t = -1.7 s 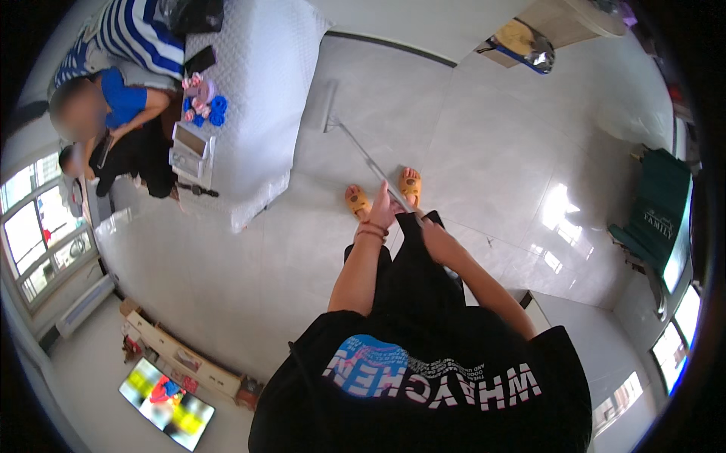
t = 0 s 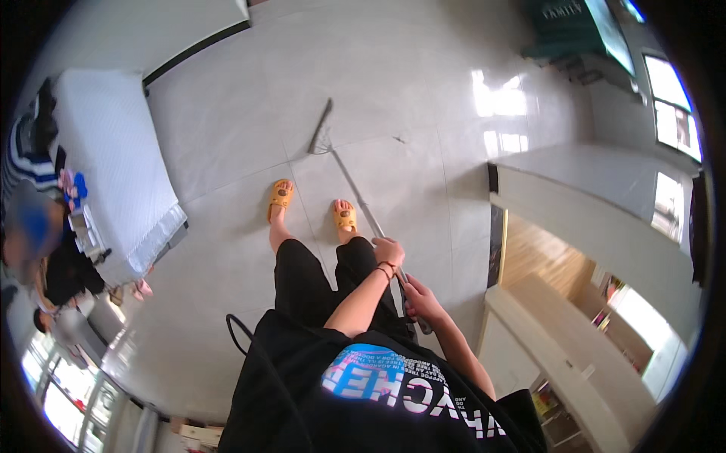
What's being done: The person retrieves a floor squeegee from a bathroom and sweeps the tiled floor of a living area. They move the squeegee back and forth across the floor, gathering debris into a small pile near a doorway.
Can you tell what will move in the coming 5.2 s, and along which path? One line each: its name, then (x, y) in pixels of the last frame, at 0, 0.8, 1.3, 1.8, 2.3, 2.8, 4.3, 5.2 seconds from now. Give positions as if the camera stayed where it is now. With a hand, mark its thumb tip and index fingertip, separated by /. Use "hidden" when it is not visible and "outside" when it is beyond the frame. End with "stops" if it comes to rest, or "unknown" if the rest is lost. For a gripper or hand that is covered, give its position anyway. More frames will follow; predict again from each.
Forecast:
long-handled gray floor squeegee: (364, 208) (350, 117) (392, 141) (427, 169) (449, 172) (508, 112) (445, 251) (462, 254)
left hand: (386, 237)/(376, 242) (349, 154)/(340, 158) (395, 191)/(383, 195) (422, 212)/(408, 211) (440, 210)/(428, 210) (493, 144)/(483, 141) (436, 189)/(431, 192) (414, 213)/(410, 216)
right hand: (405, 283)/(401, 272) (364, 198)/(356, 190) (406, 244)/(401, 230) (440, 257)/(432, 249) (461, 250)/(455, 253) (500, 170)/(495, 175) (414, 319)/(405, 328) (425, 300)/(411, 309)

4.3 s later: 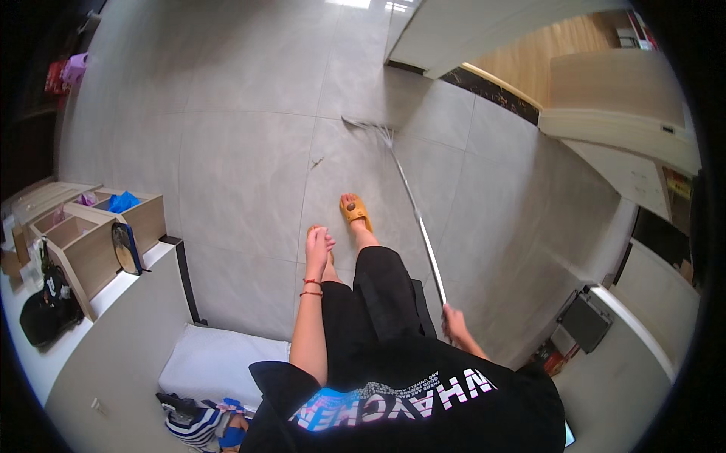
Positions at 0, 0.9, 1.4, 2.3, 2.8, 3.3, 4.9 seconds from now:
long-handled gray floor squeegee: (417, 214) (437, 190) (334, 97) (412, 262) (361, 254) (479, 219) (425, 306)
left hand: (323, 229)/(327, 230) (344, 251)/(347, 252) (337, 252)/(340, 253) (357, 319)/(360, 316) (387, 352)/(389, 348) (447, 343)/(445, 341) outside
right hand: (447, 301)/(446, 316) (447, 270)/(445, 288) (379, 165)/(382, 179) (473, 306)/(480, 307) (426, 255)/(441, 257) (547, 220)/(555, 221) (474, 296)/(488, 290)

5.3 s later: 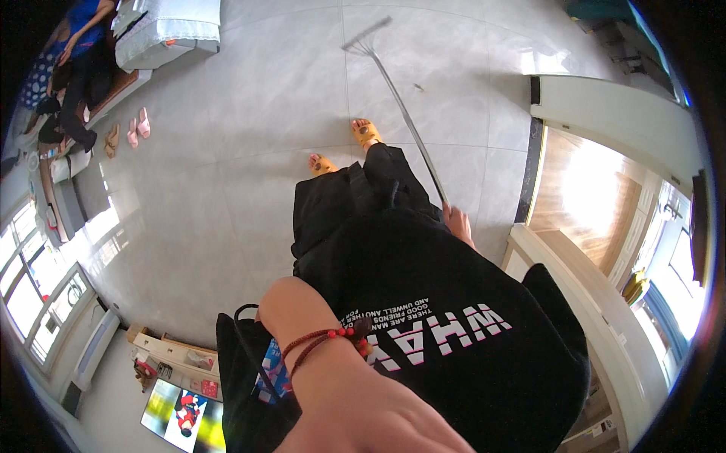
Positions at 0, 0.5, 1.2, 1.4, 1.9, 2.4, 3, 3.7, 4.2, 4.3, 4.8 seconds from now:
long-handled gray floor squeegee: (406, 116) (393, 121) (220, 76) (261, 80) (428, 161) (443, 165) (494, 145) (540, 131) (528, 187) (541, 199) (516, 198)
right hand: (445, 200)/(448, 211) (455, 196)/(463, 207) (265, 94)/(274, 93) (322, 109)/(338, 112) (459, 236)/(463, 248) (468, 230)/(469, 239) (491, 236)/(494, 236) (517, 152)/(511, 156) (513, 241)/(504, 250) (522, 235)/(513, 243) (492, 222)/(484, 226)

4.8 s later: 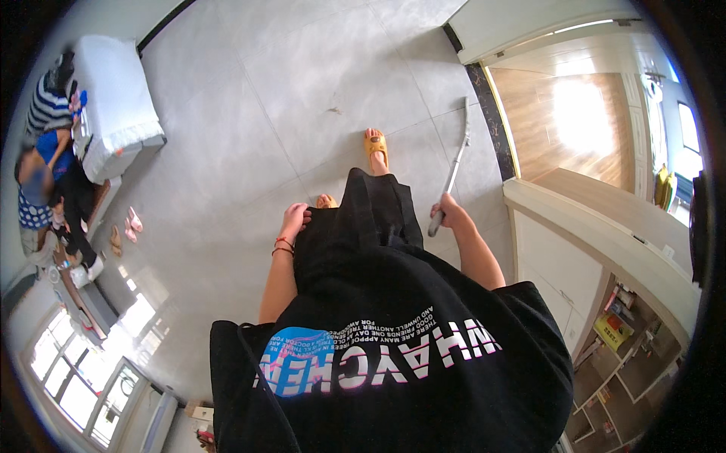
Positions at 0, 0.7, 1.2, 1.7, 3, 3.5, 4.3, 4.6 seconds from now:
long-handled gray floor squeegee: (459, 156) (361, 139) (416, 234) (320, 242) (301, 290) (304, 317) (363, 292) (326, 268)
left hand: (306, 203)/(308, 206) (287, 276)/(292, 273) (338, 292)/(340, 292) (346, 314)/(348, 313) (323, 287)/(330, 290) (328, 310)/(334, 314) (394, 300)/(400, 304) (345, 268)/(352, 272)
right hand: (443, 195)/(436, 203) (396, 180)/(400, 197) (467, 286)/(473, 284) (395, 260)/(395, 250) (343, 320)/(340, 312) (350, 335)/(346, 327) (417, 342)/(416, 329) (372, 309)/(367, 298)

